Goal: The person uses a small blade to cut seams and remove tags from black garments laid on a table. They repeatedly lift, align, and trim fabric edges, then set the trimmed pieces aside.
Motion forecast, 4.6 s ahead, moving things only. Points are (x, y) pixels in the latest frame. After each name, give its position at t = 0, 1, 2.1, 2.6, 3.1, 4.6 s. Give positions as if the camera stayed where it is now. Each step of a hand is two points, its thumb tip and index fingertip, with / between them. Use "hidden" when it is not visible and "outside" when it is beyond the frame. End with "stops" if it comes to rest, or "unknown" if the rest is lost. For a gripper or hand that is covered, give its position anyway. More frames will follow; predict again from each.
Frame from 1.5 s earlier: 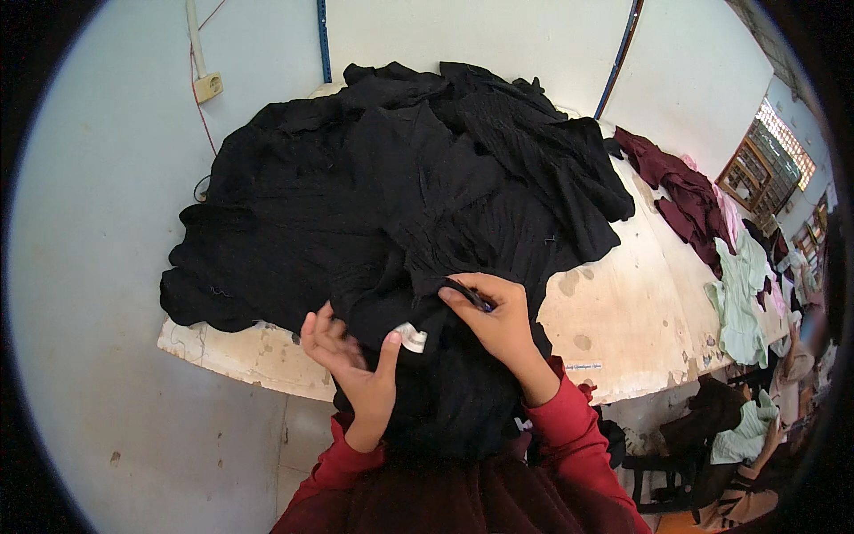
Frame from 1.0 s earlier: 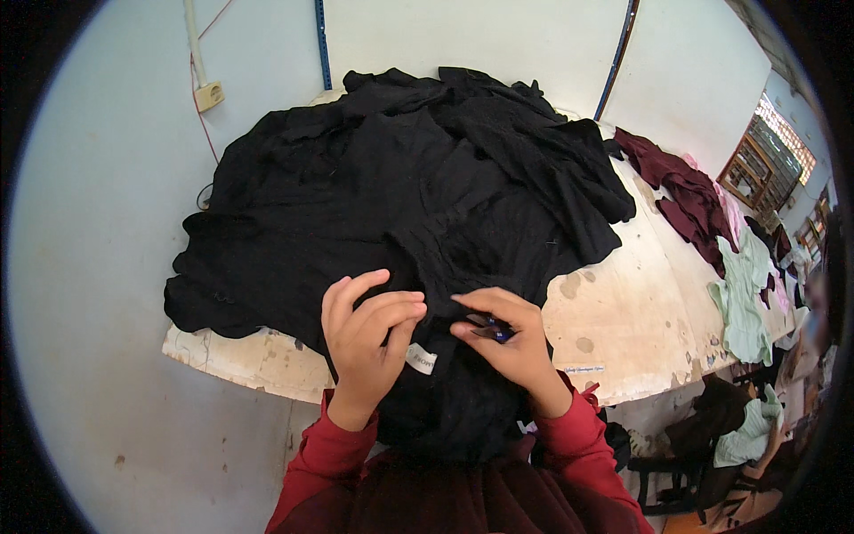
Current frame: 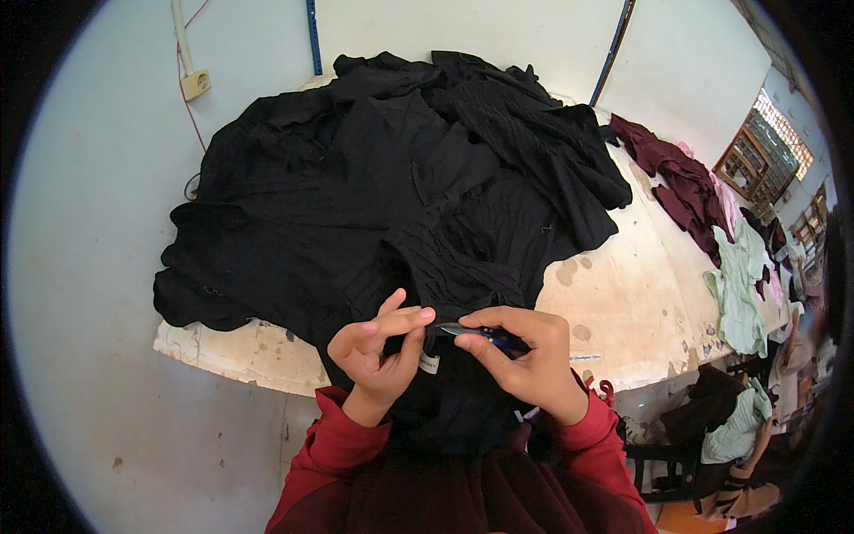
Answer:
small thread snips: (478, 334) (554, 274) (540, 328) (507, 305) (540, 315) (520, 340)
black garment with white label: (447, 360) (450, 340) (466, 351) (463, 351) (458, 347) (442, 363)
left hand: (417, 319)/(375, 316) (428, 255)/(421, 258) (462, 290)/(449, 297) (459, 293)/(449, 302) (458, 347)/(412, 309) (456, 363)/(461, 351)
right hand: (462, 341)/(468, 323) (531, 264)/(526, 280) (514, 337)/(537, 288) (488, 304)/(502, 289) (500, 306)/(504, 293) (502, 338)/(484, 326)

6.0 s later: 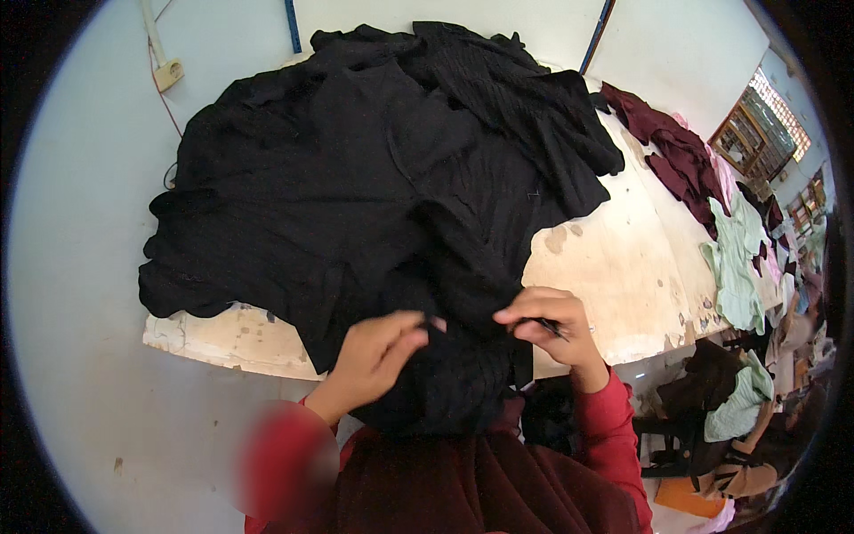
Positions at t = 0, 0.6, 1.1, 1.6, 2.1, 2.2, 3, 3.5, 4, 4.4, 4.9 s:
small thread snips: (544, 324) (492, 299) (479, 304) (468, 310) (465, 320) (475, 300) (436, 269) (458, 262) (457, 275) (479, 252) (501, 228)
black garment with white label: (454, 340) (435, 329) (428, 329) (425, 332) (423, 336) (428, 342) (443, 320) (431, 338) (405, 341) (412, 350) (593, 378)
left hand: (427, 337)/(434, 323) (426, 284)/(429, 291) (419, 279)/(425, 291) (421, 292)/(420, 290) (409, 282)/(420, 294) (409, 278)/(419, 291) (396, 234)/(394, 234) (439, 313)/(422, 308) (313, 265)/(332, 262) (334, 209)/(340, 198) (406, 168)/(390, 139)
right hand: (505, 338)/(494, 318) (446, 305)/(442, 282) (438, 304)/(433, 275) (427, 302)/(427, 277) (432, 300)/(426, 294) (434, 298)/(427, 287) (426, 240)/(407, 219) (436, 300)/(435, 299) (405, 322)/(422, 218) (469, 338)/(449, 314) (623, 424)/(627, 414)

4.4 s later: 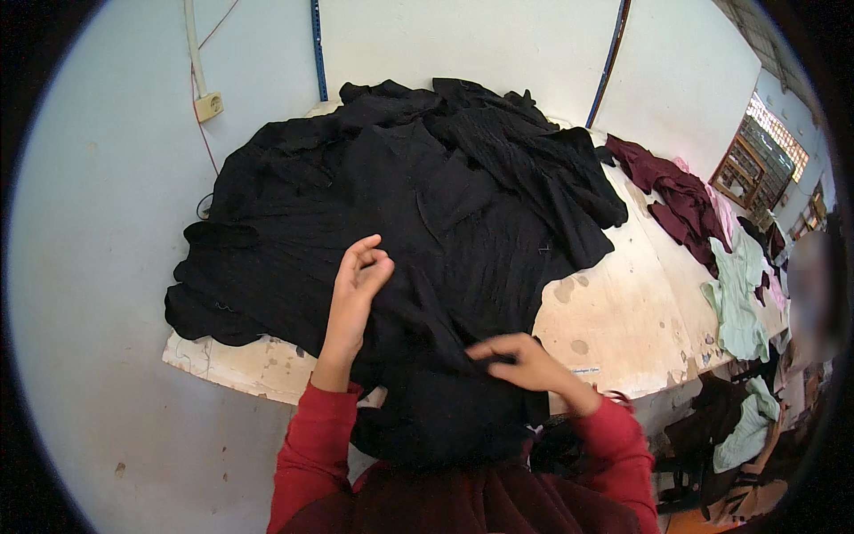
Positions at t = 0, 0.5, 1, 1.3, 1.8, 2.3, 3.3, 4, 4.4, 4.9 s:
small thread snips: (500, 299) (518, 279) (534, 262) (515, 301) (717, 117) (754, 88) (542, 244) (500, 295) (470, 329) (520, 271)
black garment with white label: (434, 387) (600, 417) (559, 440) stops
black pleated shirt: (427, 214) (427, 214) (455, 198) (464, 196) (503, 134) (552, 126) (443, 282) (442, 238) (433, 233) (444, 202)
left hand: (372, 256)/(377, 247) (432, 222)/(418, 195) (499, 268)/(502, 265) (460, 303)/(465, 260) (351, 115)/(346, 83) outside (335, 250)/(320, 223) (355, 254)/(362, 241) (394, 345)/(400, 316) (448, 320)/(423, 293)
right hand: (487, 378)/(469, 356) (630, 458)/(634, 449) (533, 289)/(509, 243) (516, 302)/(504, 290) (697, 85)/(695, 66) (731, 57)/(734, 44) (540, 247)/(542, 232) (525, 269)/(527, 238) (450, 331)/(446, 323) (489, 264)/(484, 272)

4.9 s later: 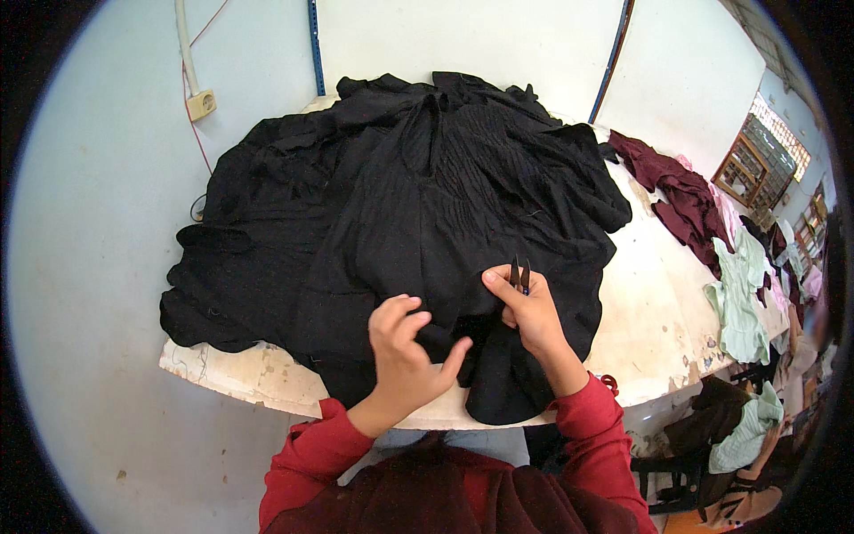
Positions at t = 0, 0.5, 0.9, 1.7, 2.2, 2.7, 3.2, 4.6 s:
small thread snips: (520, 278) (549, 263) (540, 275) (492, 341) (528, 261) (554, 268) (499, 275) (582, 259)
left hand: (445, 330)/(419, 305) (382, 289)/(370, 316) (284, 241)/(278, 231) (333, 230)/(341, 235) (399, 260)/(369, 213) (309, 246)/(317, 243) (446, 266)/(444, 263) (398, 240)/(390, 276)
right hand: (489, 271)/(483, 279) (510, 269)/(509, 271) (510, 295)/(519, 294) (465, 343)/(482, 308) (493, 270)/(488, 262) (523, 287)/(536, 283) (476, 314)/(476, 275) (555, 253)/(554, 264)

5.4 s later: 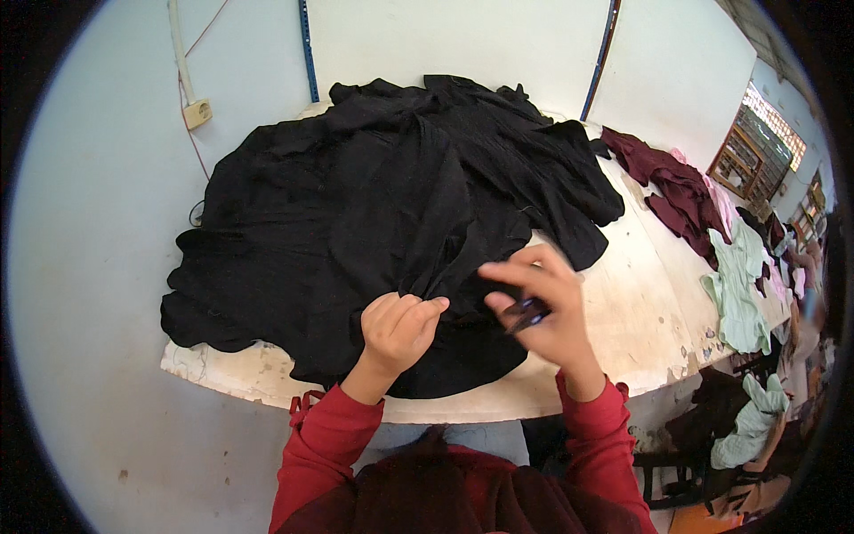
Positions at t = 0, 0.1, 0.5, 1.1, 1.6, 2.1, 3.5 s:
small thread snips: (526, 314) (491, 325) (539, 291) (504, 318) (528, 296) (576, 237) (538, 279)
black pleated shirt: (427, 234) (428, 236) (424, 236) (431, 238) (432, 241) (450, 250) (441, 294)
left hand: (436, 295)/(436, 303) (442, 297)/(438, 307) (438, 303)/(437, 315) (449, 308)/(445, 321) (453, 311)/(450, 322) (379, 176)/(368, 180) (378, 267)/(364, 250)
right hand: (495, 296)/(489, 264) (479, 313)/(460, 288) (502, 293)/(515, 260) (492, 320)/(499, 301) (515, 298)/(523, 276) (550, 234)/(554, 229) (523, 292)/(535, 267)

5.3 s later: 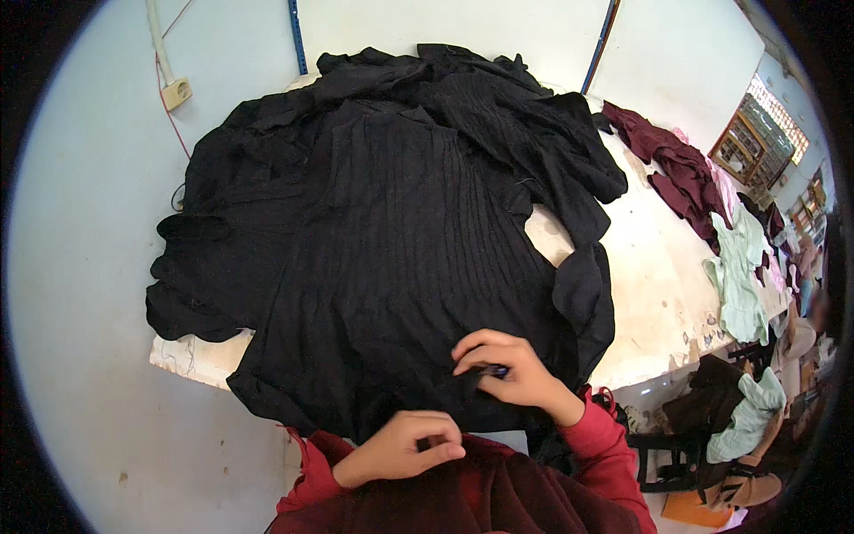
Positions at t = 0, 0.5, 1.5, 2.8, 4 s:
small thread snips: (488, 371) (455, 446) (472, 317) (471, 322) (484, 316)
black pleated shirt: (407, 274) (414, 268) (403, 287) stops
left hand: (455, 440)/(454, 442) (439, 319)/(442, 310) (426, 352)/(438, 340) (435, 354)/(448, 341) (428, 342)/(440, 324)
right hand: (472, 383)/(457, 370) (459, 450)/(431, 435) (463, 327)/(465, 308) (461, 331)/(462, 314) (461, 331)/(467, 293)

